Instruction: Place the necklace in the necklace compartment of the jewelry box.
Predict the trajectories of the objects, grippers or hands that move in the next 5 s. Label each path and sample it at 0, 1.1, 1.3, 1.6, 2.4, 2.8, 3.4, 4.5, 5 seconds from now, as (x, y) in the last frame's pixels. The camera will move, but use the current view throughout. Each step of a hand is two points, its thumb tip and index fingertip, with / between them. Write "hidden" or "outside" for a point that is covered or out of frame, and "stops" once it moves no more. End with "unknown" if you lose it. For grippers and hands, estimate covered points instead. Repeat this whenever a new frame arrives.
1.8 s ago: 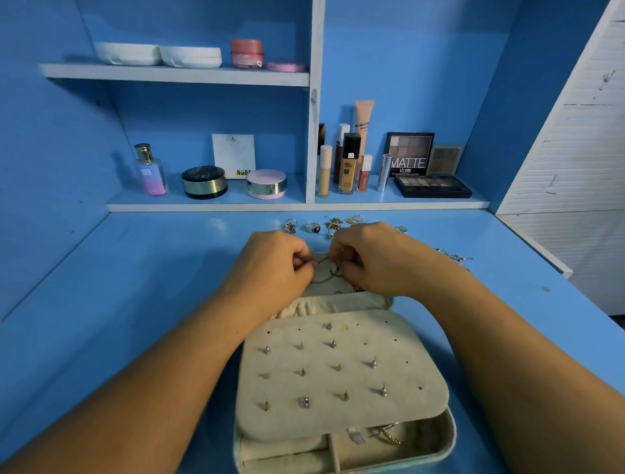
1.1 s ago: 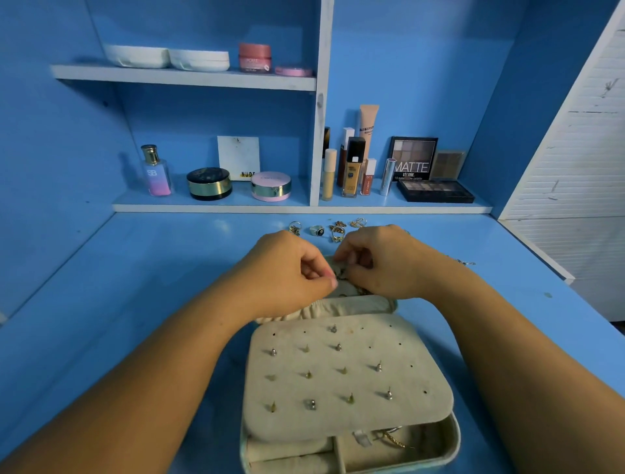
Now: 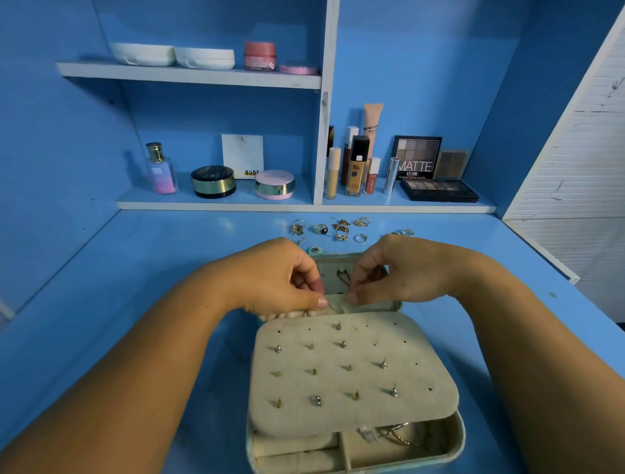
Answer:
thin silver necklace: (459, 258) (459, 258) (459, 258) (451, 251) (447, 184) (343, 217) (354, 189) (329, 199) (316, 202)
left hand: (331, 302)/(322, 300) (333, 294)/(330, 266) (336, 295)/(332, 240) (335, 295)/(330, 241) (336, 294)/(331, 241) (341, 271)/(348, 247) (366, 261)/(367, 262) (323, 193)/(329, 194) (291, 177)/(297, 183)
right hand: (344, 295)/(349, 295) (419, 217)/(418, 225) (439, 241)/(442, 243) (441, 252)/(437, 252) (418, 181)/(404, 178) (333, 227)/(320, 216) (330, 214)/(328, 197) (362, 253)/(348, 234) (337, 227)/(332, 237)

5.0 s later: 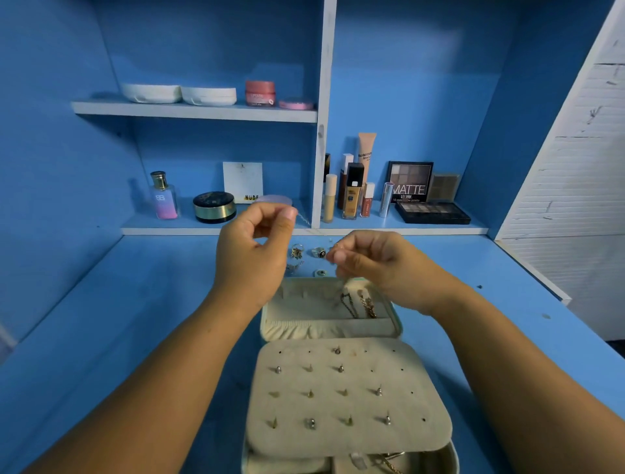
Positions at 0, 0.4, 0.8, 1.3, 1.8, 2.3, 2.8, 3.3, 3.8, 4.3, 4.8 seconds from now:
thin silver necklace: (312, 246) (318, 254) (339, 271) (339, 265) (332, 263) (318, 275) (315, 287) (324, 300) (329, 302) (330, 286) (335, 274)
left hand: (290, 207)/(296, 213) (292, 242)/(290, 241) (344, 275)/(341, 256) (346, 267)/(355, 277) (310, 264)/(316, 274) (293, 259)/(294, 269) (292, 270)/(287, 282) (310, 304)/(306, 314) (329, 296)/(330, 303) (315, 261)/(317, 271) (322, 303)/(340, 282)
right hand: (334, 254)/(329, 263) (341, 238)/(337, 248) (332, 246)/(331, 257) (338, 241)/(333, 247) (362, 231)/(359, 250) (344, 272)/(346, 277) (333, 285)/(333, 282) (337, 298)/(341, 300) (329, 312)/(314, 295) (346, 316)/(342, 314) (334, 268)/(336, 278)

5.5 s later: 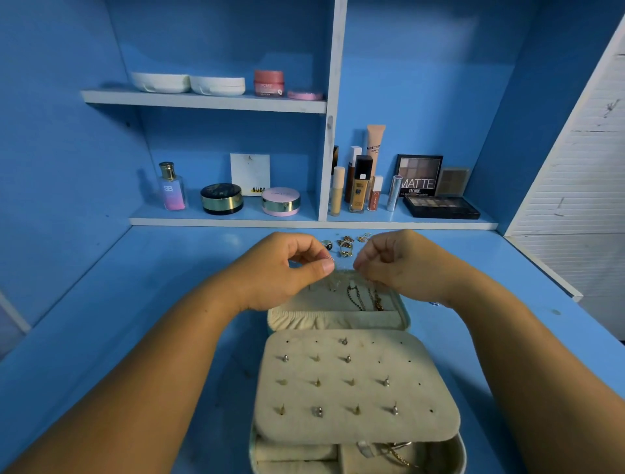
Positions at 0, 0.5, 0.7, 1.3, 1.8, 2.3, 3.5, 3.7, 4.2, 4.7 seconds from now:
thin silver necklace: (340, 276) (331, 290) (334, 256) (334, 280) (330, 292) stops
left hand: (332, 264)/(332, 269) (335, 259)/(336, 262) (331, 253)/(327, 263) (329, 295)/(323, 300) (331, 293)/(323, 292) (337, 305)/(335, 310) (276, 256)/(282, 250) (269, 277)/(275, 262) (264, 278)/(269, 268) (266, 274)/(268, 263)
right hand: (358, 265)/(358, 271) (329, 271)/(332, 276) (338, 261)/(340, 271) (345, 261)/(338, 264) (339, 264)/(326, 256) (330, 271)/(334, 267) (345, 286)/(338, 287) (329, 295)/(343, 292) (331, 312)/(339, 314) (304, 256)/(300, 253)

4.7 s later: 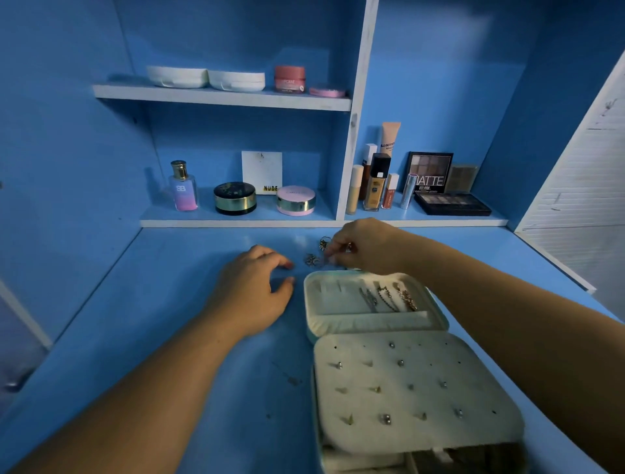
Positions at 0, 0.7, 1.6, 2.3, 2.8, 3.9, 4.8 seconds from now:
silver pendant necklace: (313, 260) (317, 245) (344, 274) (366, 275) (360, 255) (341, 263) (346, 266)
left hand: (293, 277)/(293, 265) (299, 254)/(302, 244) (332, 251)/(333, 253) (348, 276)/(359, 268) (350, 263)/(357, 284) (320, 270)/(324, 290) (323, 268)/(334, 282)
right hand: (330, 257)/(324, 254) (332, 232)/(338, 228) (370, 297)/(368, 276) (364, 255)/(358, 266) (380, 238)/(376, 248) (367, 241)/(365, 256) (367, 243)/(377, 258)

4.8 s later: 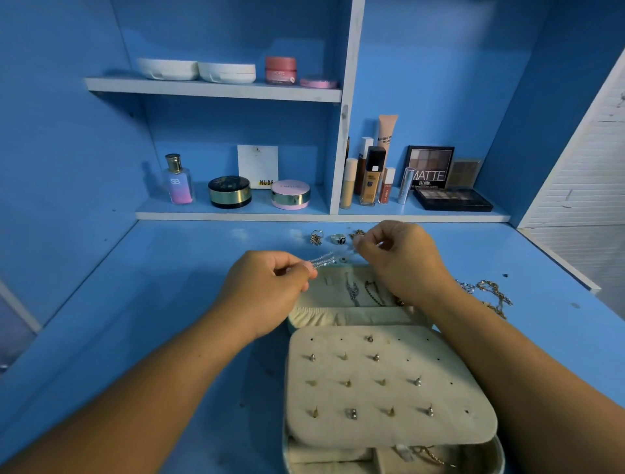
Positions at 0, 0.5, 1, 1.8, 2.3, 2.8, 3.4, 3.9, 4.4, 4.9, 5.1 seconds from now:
silver pendant necklace: (331, 258) (319, 270) (315, 278) (322, 285) (325, 285) (325, 276) (327, 273) (332, 287) (326, 289) (335, 275) (333, 276)
left hand: (307, 259)/(317, 274) (300, 264)/(299, 285) (291, 254)/(289, 278) (316, 283)/(327, 301) (316, 267)/(319, 284) (325, 260)/(332, 274) (317, 261)/(324, 273) (325, 278)/(323, 296) (329, 270)/(333, 284) (340, 274)/(342, 279) (323, 282)/(325, 279)
right hand: (354, 236)/(364, 251) (327, 265)/(339, 256) (339, 276)/(327, 275) (337, 288)/(313, 277) (336, 288)/(324, 270) (324, 294)/(327, 285) (342, 269)/(334, 267) (333, 273)/(333, 268) (333, 292)/(319, 272) (341, 273)/(337, 280) (343, 265)/(340, 272)

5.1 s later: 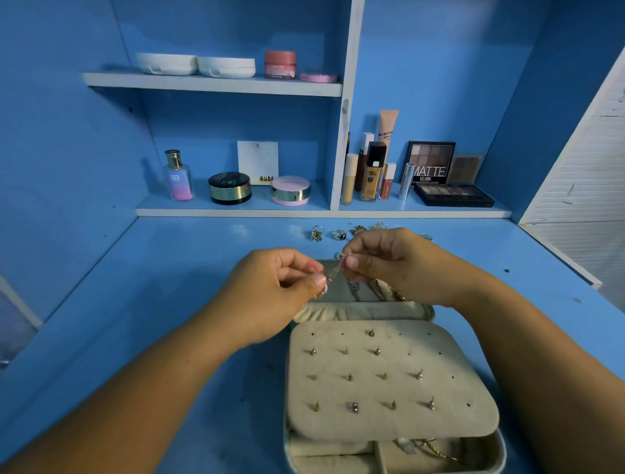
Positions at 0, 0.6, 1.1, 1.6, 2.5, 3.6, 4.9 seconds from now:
silver pendant necklace: (334, 271) (334, 293) (330, 289) (333, 288) (333, 288) (333, 288) hidden
chunky silver necklace: (464, 281) (464, 281) (464, 281) (464, 281) (464, 281) hidden (336, 270)
left hand: (324, 277)/(325, 274) (319, 301)/(320, 309) (316, 291)/(310, 303) (317, 299)/(318, 305) (319, 296)/(311, 255) (312, 294)/(310, 253) (327, 279)/(327, 281)
right hand: (344, 259)/(340, 267) (336, 277)/(330, 279) (325, 305)/(331, 309) (349, 285)/(343, 280) (437, 238)/(429, 239) (414, 269)/(425, 268) (344, 248)/(339, 250)

